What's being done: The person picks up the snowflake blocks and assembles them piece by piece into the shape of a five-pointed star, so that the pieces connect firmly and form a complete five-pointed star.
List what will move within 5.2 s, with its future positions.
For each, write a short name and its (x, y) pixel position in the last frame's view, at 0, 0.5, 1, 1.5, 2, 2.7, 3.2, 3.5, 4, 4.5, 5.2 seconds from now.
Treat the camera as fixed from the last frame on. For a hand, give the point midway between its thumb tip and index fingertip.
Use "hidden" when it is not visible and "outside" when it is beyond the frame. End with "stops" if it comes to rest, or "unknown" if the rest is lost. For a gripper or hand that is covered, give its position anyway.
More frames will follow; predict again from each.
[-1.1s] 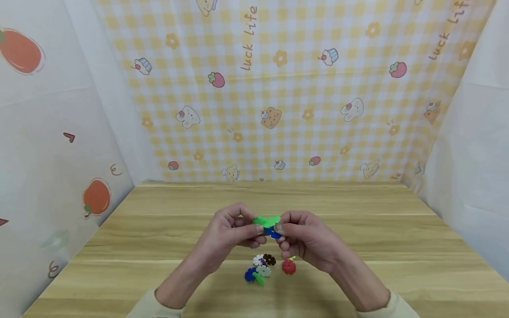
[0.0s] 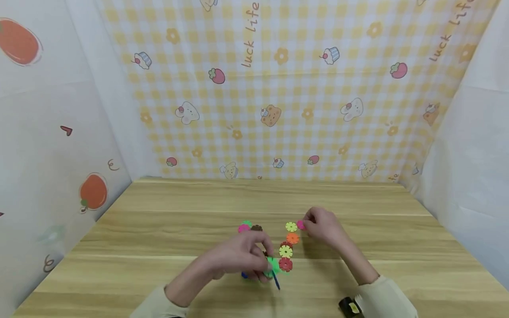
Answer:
green and blue snowflake block assembly: (273, 269) (257, 298) (253, 304) stops
pink snowflake block: (301, 225) (301, 225) (303, 227) (306, 227) (310, 223) (296, 216) (285, 219) (270, 223) (265, 227) (266, 229) (265, 234)
purple snowflake block: (250, 239) (250, 239) (250, 239) (250, 239) (243, 250) (238, 249) (243, 232) (248, 221) (254, 224) (258, 226) (259, 230)
left hand: (266, 263) (253, 290) (253, 293) (240, 232) (240, 254) (235, 255) (243, 240) (251, 226) (257, 227) (259, 227) (261, 230)
right hand: (302, 225) (301, 222) (298, 225) (300, 229) (307, 220) (294, 216) (283, 218) (270, 223) (265, 226) (265, 227) (264, 230)

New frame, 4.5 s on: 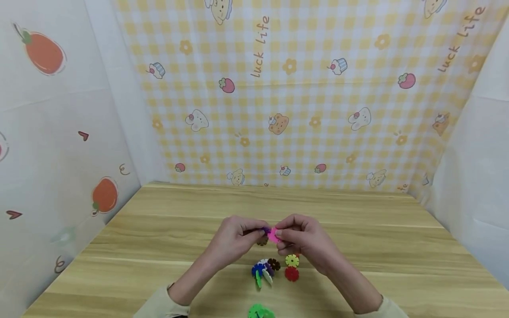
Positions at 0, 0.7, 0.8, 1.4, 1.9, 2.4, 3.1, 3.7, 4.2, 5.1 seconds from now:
pink snowflake block: (274, 235) (273, 240) (273, 239) (274, 246) (275, 248) (274, 247) (274, 244) (273, 247) (270, 246) hidden
purple snowflake block: (266, 231) (267, 235) (266, 235) (267, 242) (270, 244) (268, 242) (269, 240) (264, 243) (258, 242) hidden
left hand: (267, 233) (268, 236) (268, 236) (268, 244) (269, 248) (267, 246) (267, 243) (271, 251) (266, 251) unknown
right hand: (273, 233) (272, 236) (271, 237) (271, 243) (272, 246) (271, 245) (270, 240) (270, 243) (266, 243) unknown

